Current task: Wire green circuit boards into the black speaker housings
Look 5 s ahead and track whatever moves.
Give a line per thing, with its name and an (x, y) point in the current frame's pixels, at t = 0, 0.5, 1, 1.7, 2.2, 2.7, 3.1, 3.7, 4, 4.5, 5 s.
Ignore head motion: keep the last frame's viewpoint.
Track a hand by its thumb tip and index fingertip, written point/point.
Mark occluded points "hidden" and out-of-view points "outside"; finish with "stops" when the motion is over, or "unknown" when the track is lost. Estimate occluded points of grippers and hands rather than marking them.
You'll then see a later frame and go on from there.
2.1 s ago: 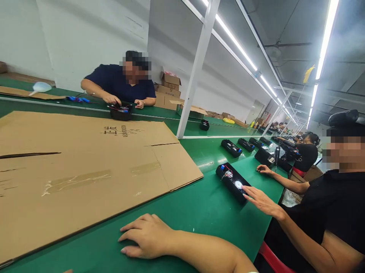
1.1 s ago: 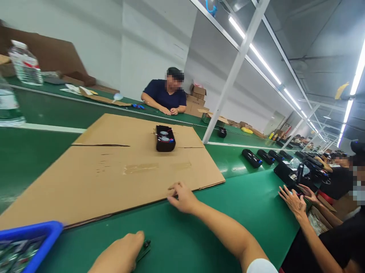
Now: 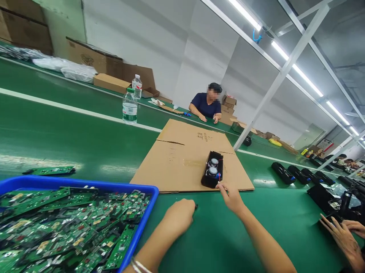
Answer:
black speaker housing: (213, 170) (211, 206) (211, 206) (211, 206) (211, 206) (211, 206) (209, 205) stops
green circuit board: (196, 206) (178, 189) (183, 191) (189, 193) (192, 195) (192, 200) (189, 210) (201, 193) (201, 194) (201, 198) (203, 197)
left hand: (186, 219)/(190, 214) (186, 193)/(184, 192) (188, 195)/(192, 186) (192, 198)/(195, 189) (195, 201)/(199, 193) (195, 206)/(199, 204) (198, 210)/(192, 210) (205, 197)/(204, 191) (203, 198)/(204, 193) (200, 202)/(202, 195) (201, 199)/(208, 193)
right hand: (219, 185)/(215, 190) (190, 191)/(185, 193) (189, 193)/(188, 188) (197, 194)/(203, 184) (197, 197)/(201, 185) (194, 201)/(198, 187) (221, 192)/(217, 194) (207, 201)/(204, 203) (205, 202)/(203, 205) (206, 202)/(206, 210) (206, 201)/(203, 197)

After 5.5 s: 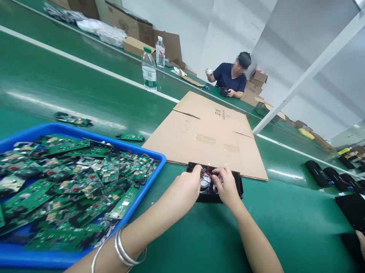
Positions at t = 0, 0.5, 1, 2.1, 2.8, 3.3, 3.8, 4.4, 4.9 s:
black speaker housing: (214, 184) (214, 184) (214, 184) (214, 184) (211, 186) (255, 195) (295, 203) stops
green circuit board: (204, 176) (203, 172) (206, 178) (211, 181) (206, 175) hidden hidden hidden hidden
green circuit board: (131, 137) (131, 137) (131, 137) (131, 137) (131, 137) (131, 137) (131, 137) (127, 131) (104, 118)
left hand: (197, 179)/(202, 178) (200, 176)/(201, 175) (205, 181)/(206, 182) (210, 185)/(207, 187) (209, 180)/(210, 175) (197, 168)/(194, 167) (164, 145)/(166, 145) (127, 133)/(122, 132) (103, 123)/(86, 123)
right hand: (214, 175)/(212, 171) (215, 177)/(213, 179) (212, 184)/(209, 187) (210, 185)/(209, 179) (218, 206)/(218, 172) unknown

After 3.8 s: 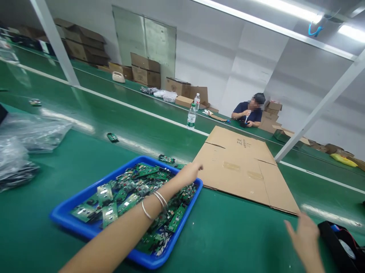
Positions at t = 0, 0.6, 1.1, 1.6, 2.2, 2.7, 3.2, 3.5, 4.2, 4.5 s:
black speaker housing: (244, 123) (244, 123) (244, 123) (244, 123) (244, 123) (244, 123) (238, 159) (238, 174) (234, 216) (234, 216)
green circuit board: (180, 166) (175, 160) (170, 153) (192, 181) (225, 222) (222, 216) (224, 217) (228, 217) (201, 175) (205, 181)
left hand: (202, 171)/(203, 171) (175, 161)/(173, 161) (168, 156)/(162, 156) (165, 181)/(152, 183) (226, 225)/(220, 233) (220, 217)/(218, 223) (222, 218)/(221, 226) (226, 219)/(226, 228) (204, 178)/(196, 178) (208, 186)/(205, 175)

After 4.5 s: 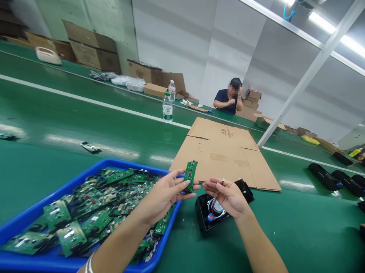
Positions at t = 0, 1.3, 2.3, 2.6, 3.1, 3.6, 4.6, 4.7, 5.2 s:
green circuit board: (190, 177) (190, 177) (188, 177) (188, 177) (188, 178) (189, 178) (188, 180) (186, 179) (203, 186)
left hand: (194, 181)/(190, 170) (191, 176)/(192, 171) (192, 175)/(189, 172) (192, 176)/(189, 172) (192, 177)/(190, 172) (191, 173)/(188, 172) (192, 178)/(188, 173) (194, 182)/(190, 176) (204, 188)/(206, 184)
right hand: (217, 183)/(211, 180) (246, 168)/(242, 164) (263, 183)/(262, 184) (261, 184)/(260, 187) (276, 170)/(262, 172) (280, 178)/(268, 175) (195, 200)/(195, 192) (202, 192)/(203, 190) (206, 192)/(203, 196)

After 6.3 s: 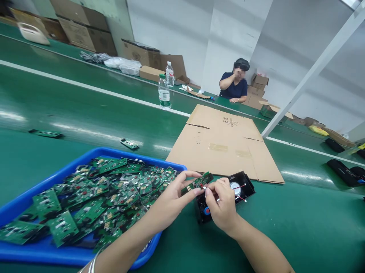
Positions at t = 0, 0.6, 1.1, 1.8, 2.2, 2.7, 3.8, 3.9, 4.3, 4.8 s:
black speaker housing: (226, 196) (226, 196) (224, 198) (212, 203) stops
green circuit board: (198, 183) (206, 180) (201, 180) (208, 223) (205, 193) (203, 190) (207, 196) stops
left hand: (203, 187)/(202, 178) (202, 187)/(208, 176) (201, 183)/(203, 173) (212, 229)/(216, 210) (210, 198)/(208, 186) (208, 196)/(207, 189) (208, 202)/(211, 200) (208, 202)/(211, 202) (207, 202)/(212, 201) (212, 202)/(214, 201)
right hand: (209, 188)/(208, 199) (209, 187)/(207, 196) (214, 200)/(217, 189) (216, 212)/(218, 215) (223, 212)/(220, 214) (223, 199)/(214, 203) (212, 202)/(213, 210) (212, 202)/(213, 211) (211, 201)/(210, 207) (210, 200)/(211, 204)

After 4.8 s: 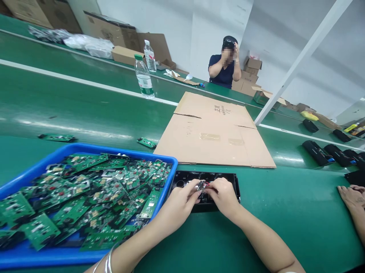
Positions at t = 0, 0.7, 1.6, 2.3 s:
green circuit board: (200, 186) (194, 179) (200, 184) (200, 187)
left hand: (203, 191)/(206, 189) (198, 183)/(197, 180) (201, 191)/(204, 191) (202, 191)/(205, 191)

